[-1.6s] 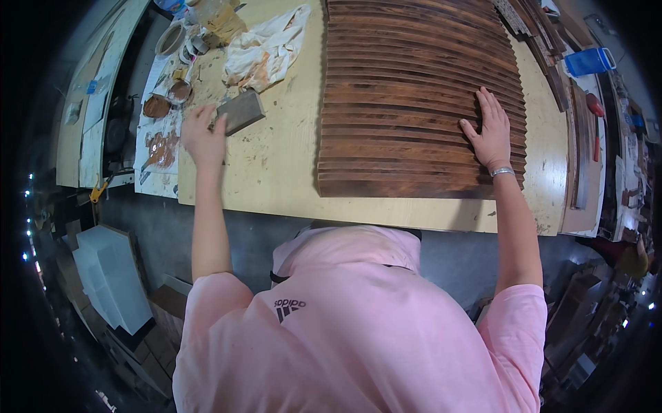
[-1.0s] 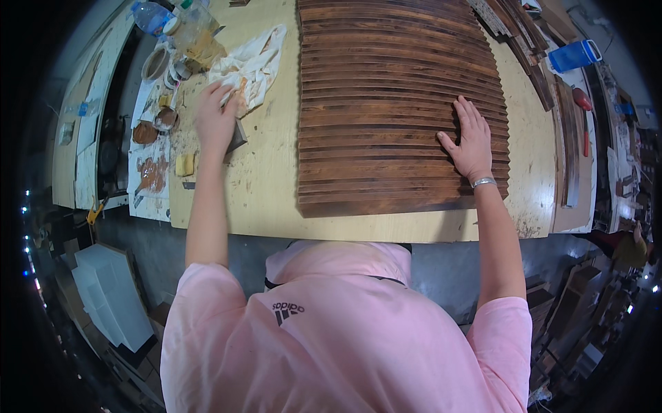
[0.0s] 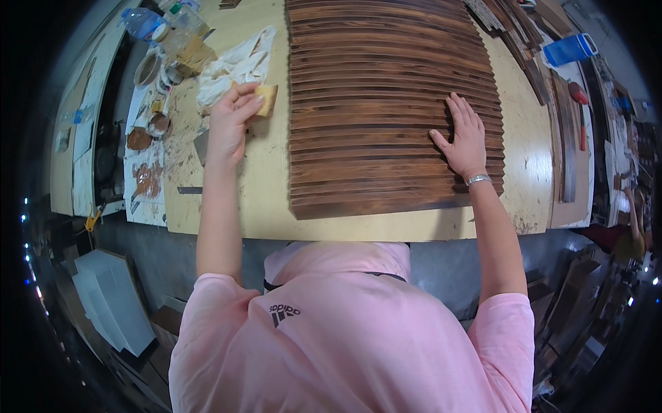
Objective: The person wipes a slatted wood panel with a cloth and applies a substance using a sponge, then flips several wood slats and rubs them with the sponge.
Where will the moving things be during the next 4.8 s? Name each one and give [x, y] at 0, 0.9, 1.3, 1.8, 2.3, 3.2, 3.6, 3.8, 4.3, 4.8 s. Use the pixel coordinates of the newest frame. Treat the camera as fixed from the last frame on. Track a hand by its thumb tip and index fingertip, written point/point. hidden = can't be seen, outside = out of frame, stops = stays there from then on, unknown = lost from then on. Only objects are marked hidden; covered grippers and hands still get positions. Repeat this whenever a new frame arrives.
stained white cloth: [236, 66] [236, 66] [236, 66] [236, 66] [236, 66] [345, 92] [425, 92] [364, 93] [396, 63] [313, 62]
small yellow sponge: [265, 99] [356, 90] [394, 87] [183, 126] [167, 155] stops
left hand: [260, 96]/[260, 82] [337, 83]/[351, 75] [373, 80]/[389, 73] [185, 128]/[181, 118] [208, 116]/[198, 108] [351, 125]/[347, 100] [423, 137]/[436, 111] [349, 129]/[362, 104] [388, 85]/[388, 62] [301, 84]/[301, 65]

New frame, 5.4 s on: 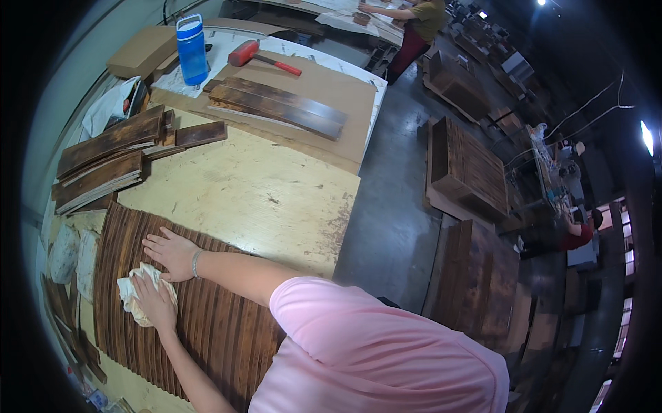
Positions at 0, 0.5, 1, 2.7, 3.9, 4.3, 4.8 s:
stained white cloth: [146, 293] [146, 397] [135, 327] [166, 400] stops
left hand: [158, 285]/[143, 274] [132, 384]/[125, 387] [144, 322]/[128, 313] unknown
right hand: [163, 279]/[147, 246] [161, 280]/[145, 249] [166, 277]/[150, 245] [584, 397]/[578, 408] unknown

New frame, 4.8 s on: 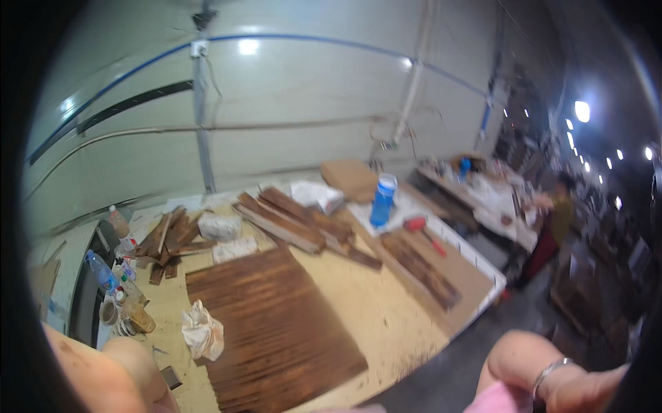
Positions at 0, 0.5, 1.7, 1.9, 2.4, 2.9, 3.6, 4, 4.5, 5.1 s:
stained white cloth: [203, 331] [203, 331] [223, 294] [258, 288] [181, 287] [280, 267] [301, 256] [201, 278] [252, 283] [250, 310]
left hand: [191, 371]/[177, 333] [201, 373]/[191, 340] [234, 303]/[225, 294] [275, 305]/[270, 290] [187, 289]/[180, 283] [273, 259]/[270, 245] [301, 255]/[307, 246] [198, 283]/[199, 271] [262, 291]/[255, 275] [262, 324]/[258, 306]

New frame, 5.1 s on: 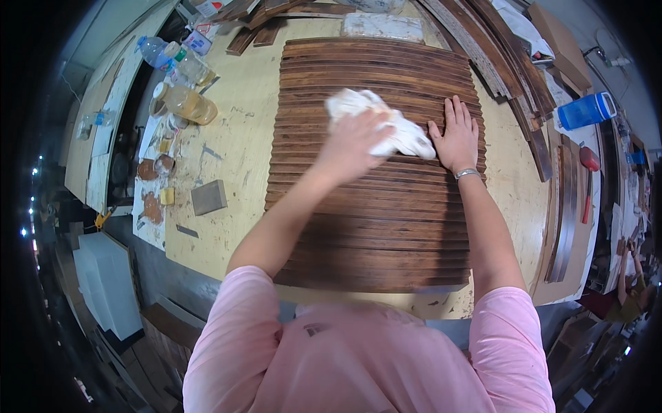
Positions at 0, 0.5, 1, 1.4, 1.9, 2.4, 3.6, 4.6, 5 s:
stained white cloth: [374, 124] [334, 121] [271, 131] [244, 132] [364, 171] [283, 179] [280, 168] [242, 131] [242, 131]
left hand: [382, 156]/[392, 129] [353, 154]/[369, 132] [280, 155]/[277, 138] [259, 145]/[256, 129] [380, 226]/[388, 203] [307, 205]/[300, 188] [291, 194]/[284, 175] [167, 190]/[165, 185] [178, 185]/[167, 178]

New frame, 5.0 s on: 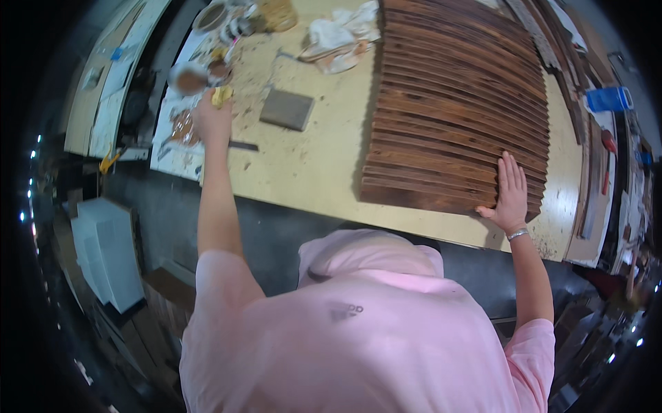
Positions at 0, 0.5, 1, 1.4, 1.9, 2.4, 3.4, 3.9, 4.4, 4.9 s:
stained white cloth: [340, 39] [340, 39] [340, 39] [340, 39] [340, 39] [340, 39] [340, 39] [340, 39] [340, 39] [354, 46]
small yellow sponge: [221, 96] [439, 115] [416, 115] [414, 113] [387, 84] [429, 108] [376, 117] [246, 95] [224, 103] [224, 103]
left hand: [229, 99]/[215, 91] [418, 111]/[441, 104] [388, 102]/[415, 103] [389, 99]/[415, 103] [365, 83]/[390, 78] [408, 96]/[427, 98] [357, 121]/[379, 112] [241, 103]/[239, 93] [262, 81]/[255, 71] [354, 56]/[350, 45]

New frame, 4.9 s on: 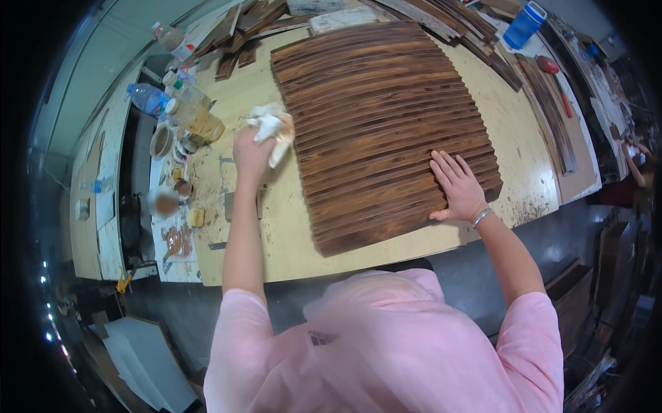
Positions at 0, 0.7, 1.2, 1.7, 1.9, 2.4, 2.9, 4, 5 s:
stained white cloth: [271, 130] [325, 175] [392, 167] [385, 176] [382, 171] [361, 180] [375, 157] [275, 190] [441, 150]
left hand: [274, 139]/[269, 130] [330, 210]/[326, 192] [377, 205]/[383, 185] [401, 191]/[401, 156] [417, 200]/[424, 171] [394, 200]/[396, 175] [391, 170]/[376, 154] [279, 202]/[267, 187] [428, 171]/[434, 162]
right hand: [428, 217]/[434, 160] [428, 216]/[433, 160] [430, 215]/[438, 161] [429, 216]/[434, 160] [429, 217]/[435, 161] [429, 215]/[434, 159] [428, 215]/[432, 163] [430, 222]/[428, 160] [423, 227]/[421, 184]

